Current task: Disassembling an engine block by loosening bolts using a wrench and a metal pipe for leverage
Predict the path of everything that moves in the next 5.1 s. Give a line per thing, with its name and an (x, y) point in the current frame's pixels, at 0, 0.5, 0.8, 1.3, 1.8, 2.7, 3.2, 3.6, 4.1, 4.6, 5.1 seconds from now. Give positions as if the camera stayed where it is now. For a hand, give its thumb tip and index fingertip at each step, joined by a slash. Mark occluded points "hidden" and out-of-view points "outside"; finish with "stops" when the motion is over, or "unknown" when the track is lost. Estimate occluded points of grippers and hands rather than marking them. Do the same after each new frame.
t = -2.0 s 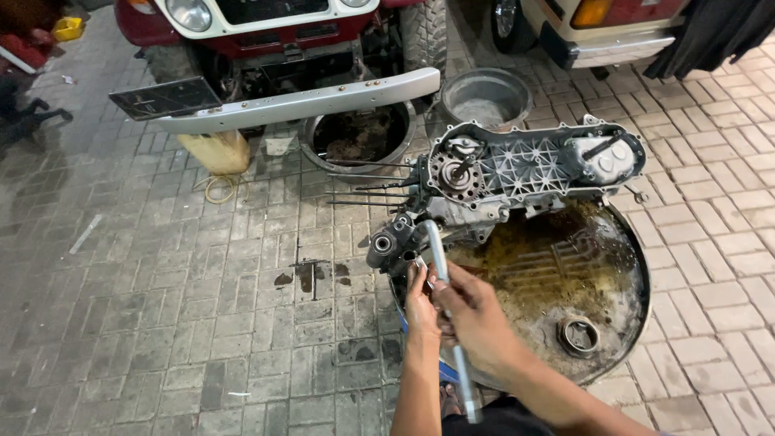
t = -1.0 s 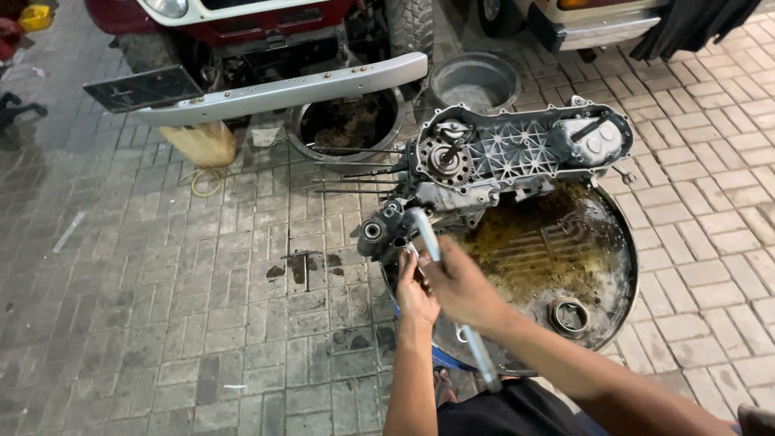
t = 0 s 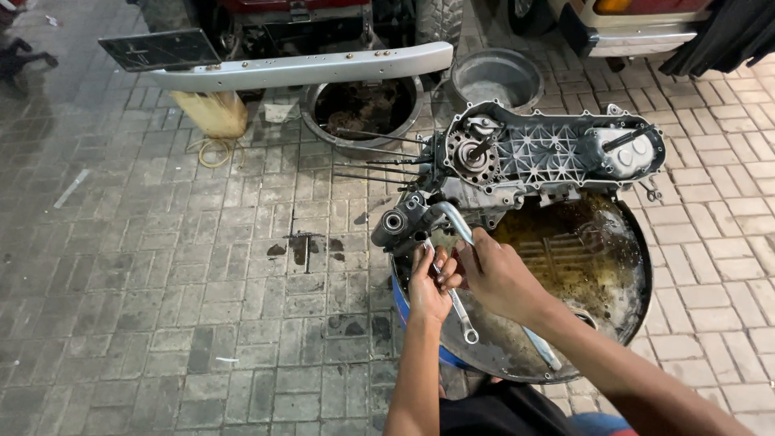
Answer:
L-shaped socket wrench pipe: (493, 276) (469, 143) (391, 140) (419, 131) (501, 164) (518, 262) (561, 266) (603, 265) (606, 276) (569, 267) (533, 274)
silver ring spanner: (451, 292) (452, 290) (457, 288) (457, 288) (460, 286) (467, 290) (474, 281) (477, 285) (479, 282) (483, 290) (472, 297)
left hand: (431, 246)/(427, 258) (432, 246)/(429, 255) (433, 245)/(432, 259) (435, 247)/(432, 255) (436, 246)/(434, 252) (441, 246)/(436, 261) (444, 247)/(438, 247) (452, 250)/(439, 246) (440, 245)/(437, 245) (459, 252)/(438, 236) (448, 251)/(441, 238)
right hand: (465, 249)/(472, 260) (463, 173)/(455, 158) (409, 186)/(410, 170) (428, 178)/(432, 158) (481, 178)/(481, 184) (493, 242)/(483, 223) (528, 237)/(512, 213) (582, 239)/(563, 216) (585, 253)/(567, 233) (522, 246)/(506, 225) (493, 247)/(480, 225)

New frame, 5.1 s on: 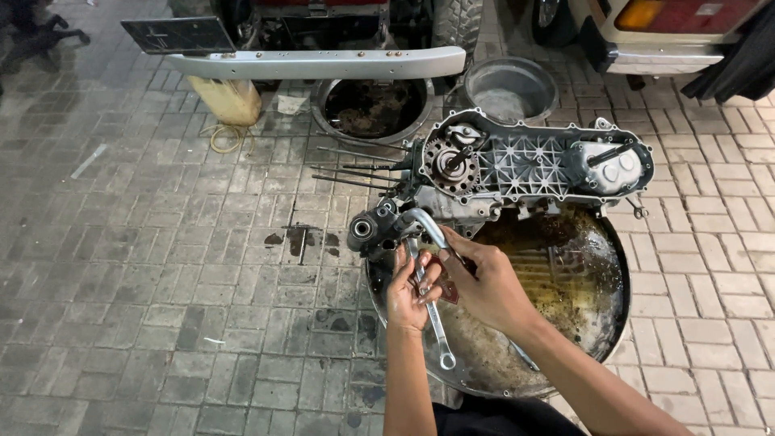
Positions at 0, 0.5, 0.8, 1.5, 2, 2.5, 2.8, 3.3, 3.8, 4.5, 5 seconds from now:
L-shaped socket wrench pipe: (472, 288) (453, 295) (454, 286) (473, 213) (478, 214) (480, 235) (486, 214) (431, 149) (343, 162) (375, 315) (472, 266)
silver ring spanner: (430, 305) (432, 307) (428, 307) (432, 304) (434, 304) (433, 301) (434, 298) (433, 292) (432, 289) (429, 290) (426, 291)
left hand: (412, 257)/(406, 243) (413, 262)/(403, 248) (411, 263)/(402, 255) (408, 257)/(403, 264) (396, 255)/(402, 263) (400, 252)/(403, 258) (401, 251)/(403, 259) (403, 249)/(404, 257) (410, 254)/(405, 256) (413, 261)/(409, 257) (411, 261)/(400, 269)
right hand: (435, 256)/(428, 233) (422, 263)/(421, 236) (442, 264)/(437, 244) (445, 227)/(437, 215) (446, 225)/(441, 214) (444, 241)/(444, 243) (443, 226)/(437, 212) (421, 179)/(424, 169) (380, 176)/(365, 186) (379, 314)/(370, 296) (474, 288)/(451, 272)

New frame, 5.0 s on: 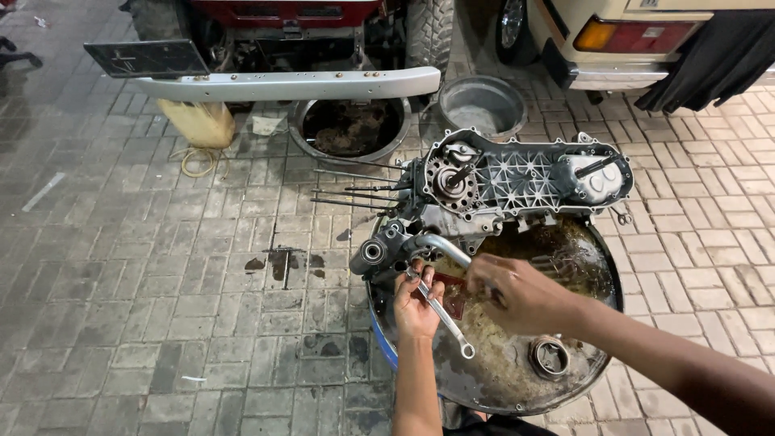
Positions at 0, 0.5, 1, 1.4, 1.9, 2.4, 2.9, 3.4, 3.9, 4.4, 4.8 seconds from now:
L-shaped socket wrench pipe: (487, 281) (459, 174) (354, 177) (336, 206) (377, 330) (469, 317) (493, 234) (442, 159) (455, 197) (541, 373) (516, 374)
silver ring spanner: (438, 309) (441, 308) (441, 307) (441, 304) (465, 338) (444, 309) (445, 309) (443, 308) (442, 307) (445, 307) (450, 306)
left hand: (420, 279)/(410, 288) (401, 277)/(409, 282) (380, 274)/(406, 271) (382, 271)/(407, 277) (385, 269)/(409, 272) (387, 270)/(406, 288) (384, 273)/(406, 280) (380, 274)/(403, 286) (403, 274)/(410, 287) (412, 268)/(412, 275) (415, 264)/(416, 276)
right hand: (491, 303)/(466, 288) (447, 195)/(451, 189) (378, 191)/(376, 188) (385, 223)/(378, 230) (379, 326)/(386, 307) (481, 312)/(461, 318) (457, 250)/(471, 244) (410, 207)/(438, 195) (419, 243)/(431, 224) (493, 371)/(519, 380) (495, 373)/(494, 361)

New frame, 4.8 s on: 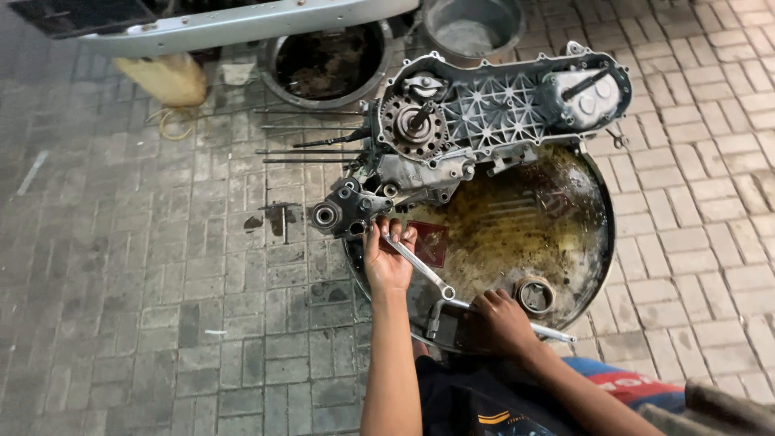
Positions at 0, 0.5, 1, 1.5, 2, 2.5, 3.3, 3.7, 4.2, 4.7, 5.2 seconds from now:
silver ring spanner: (417, 263) (418, 262) (413, 253) (403, 259) (382, 258) (401, 241) (415, 206) (403, 215) (387, 239) (416, 296) (374, 271)
left hand: (376, 223)/(379, 235) (373, 228)/(375, 232) (342, 260)/(349, 253) (343, 206)/(352, 211) (351, 216)/(353, 222) (357, 210)/(357, 223) (361, 208)/(345, 215) (355, 208)/(341, 210) (352, 196)/(363, 206) (322, 190)/(337, 201) (314, 231)/(328, 201)
right hand: (475, 318)/(475, 307) (438, 292)/(436, 255) (411, 268)/(412, 279) (405, 272)/(402, 278) (372, 270)/(380, 261) (389, 243)/(400, 245) (372, 197)/(388, 196) (362, 200)/(378, 199) (358, 204)/(371, 209) (418, 239)/(419, 265) (362, 246)/(385, 234)

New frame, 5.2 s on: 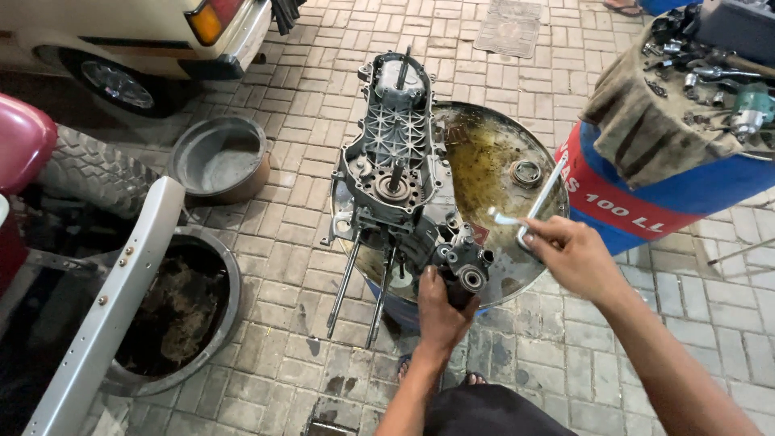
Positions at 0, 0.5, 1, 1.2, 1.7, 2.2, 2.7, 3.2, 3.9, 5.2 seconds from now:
silver ring spanner: (557, 235) (560, 273) (562, 274) (567, 267) (546, 256) (555, 255) (554, 252) (555, 249) (466, 188) (475, 320)
left hand: (473, 304)/(451, 279) (481, 289)/(448, 263) (484, 308)/(448, 287) (455, 335)/(446, 314) (517, 272)/(517, 274) (514, 273)/(514, 270) (519, 289)/(520, 283) (527, 318)/(519, 300) (506, 272)/(481, 238) (502, 269)/(470, 274)
right hand: (526, 242)/(519, 221) (506, 254)/(510, 262) (510, 264)/(510, 266) (514, 258)/(493, 248) (510, 256)/(494, 251) (516, 250)/(500, 249) (514, 254)/(496, 249) (508, 247)/(508, 270) (473, 199)/(463, 202) (486, 301)/(485, 297)

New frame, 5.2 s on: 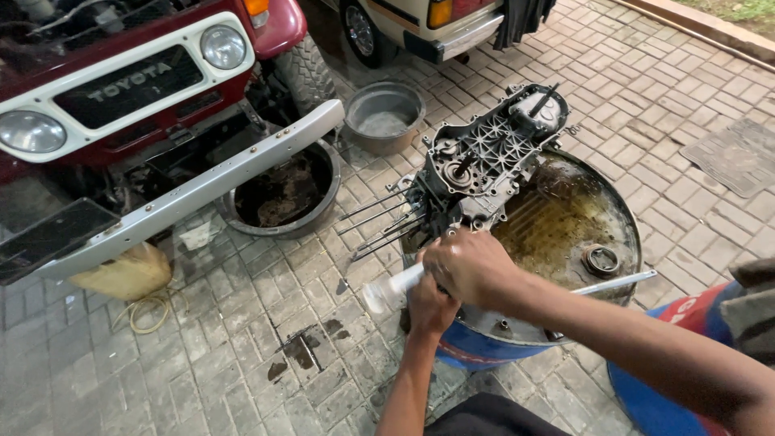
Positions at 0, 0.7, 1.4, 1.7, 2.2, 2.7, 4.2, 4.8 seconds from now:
silver ring spanner: (418, 272) (515, 199) (443, 176) (412, 252) (546, 249) (481, 169) (519, 267) (524, 275)
left hand: (472, 266)/(450, 256) (471, 271)/(437, 229) (474, 271)/(439, 230) (471, 273)/(445, 239) (477, 272)/(440, 229) (473, 266)/(441, 229) (520, 285)/(528, 253) (536, 259)/(529, 286)
right hand: (435, 266)/(439, 265) (523, 226)/(516, 223) (448, 209)/(452, 205) (448, 252)/(435, 246) (518, 278)/(513, 264) (479, 203)/(469, 205) (515, 292)/(515, 292) (530, 295)/(517, 287)

